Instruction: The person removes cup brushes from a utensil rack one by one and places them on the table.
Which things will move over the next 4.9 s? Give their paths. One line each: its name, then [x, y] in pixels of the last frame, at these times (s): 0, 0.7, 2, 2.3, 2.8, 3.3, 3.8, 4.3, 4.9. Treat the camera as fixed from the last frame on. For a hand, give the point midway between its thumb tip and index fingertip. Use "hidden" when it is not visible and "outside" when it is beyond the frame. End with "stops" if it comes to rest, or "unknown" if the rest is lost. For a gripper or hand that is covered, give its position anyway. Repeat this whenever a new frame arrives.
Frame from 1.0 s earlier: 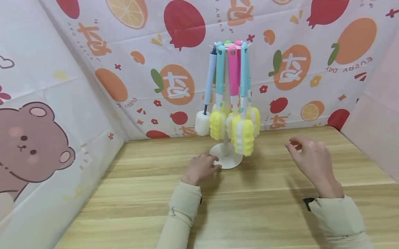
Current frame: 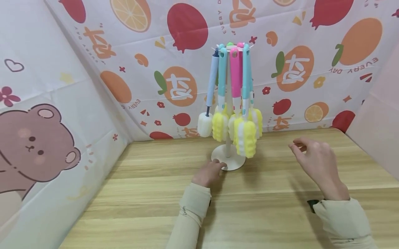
right hand: [282, 144] [280, 145] [282, 145] [282, 140] [284, 135] [275, 134] [256, 138] [255, 132] [253, 125]

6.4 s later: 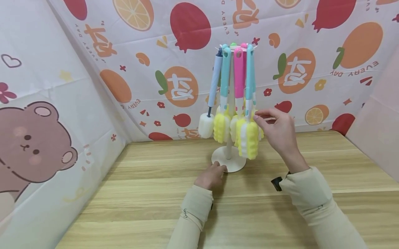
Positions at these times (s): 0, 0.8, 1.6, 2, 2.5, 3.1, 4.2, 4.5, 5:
teal-handled cup brush with yellow and white sponge: [249, 104] [249, 104] [249, 103] [251, 103] [252, 104] [255, 105] [267, 113] [269, 114] [274, 116]
right hand: [245, 115] [240, 119] [239, 118] [242, 117] [243, 118] [246, 118] [257, 127] [260, 128] [264, 129]

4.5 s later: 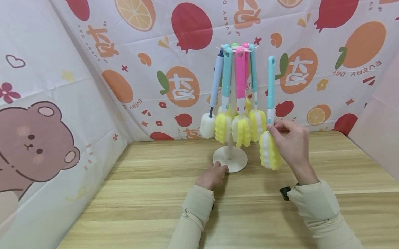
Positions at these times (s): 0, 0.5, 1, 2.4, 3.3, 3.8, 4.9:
teal-handled cup brush with yellow and white sponge: [271, 114] [275, 116] [279, 119] [293, 120] [297, 125] [302, 126] [308, 136]
right hand: [261, 128] [266, 129] [271, 132] [284, 130] [289, 135] [294, 137] [302, 144]

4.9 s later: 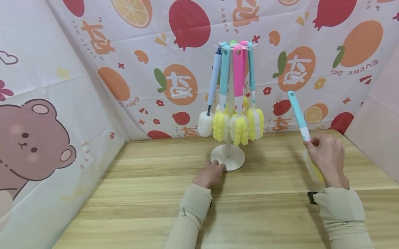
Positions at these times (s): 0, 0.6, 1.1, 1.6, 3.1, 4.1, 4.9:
teal-handled cup brush with yellow and white sponge: [305, 135] [308, 139] [310, 142] [311, 150] [311, 163] [311, 166] [312, 167]
right hand: [299, 142] [302, 147] [304, 150] [303, 155] [304, 167] [304, 169] [302, 166]

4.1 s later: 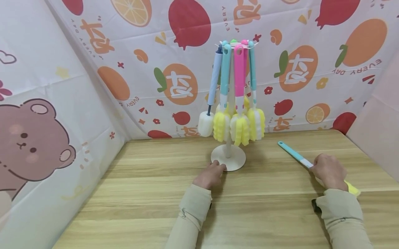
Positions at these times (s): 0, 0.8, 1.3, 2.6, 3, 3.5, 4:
right hand: [305, 170] [303, 167] [296, 146] [279, 131] [280, 129] [277, 128] [272, 126]

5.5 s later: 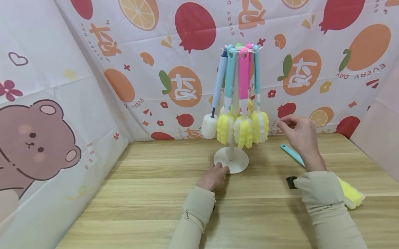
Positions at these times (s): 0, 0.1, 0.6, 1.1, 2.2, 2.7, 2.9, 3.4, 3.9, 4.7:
right hand: [268, 121] [267, 121] [263, 120] [262, 120] [257, 116] [256, 114] [255, 112] [252, 111] [250, 110] [245, 104]

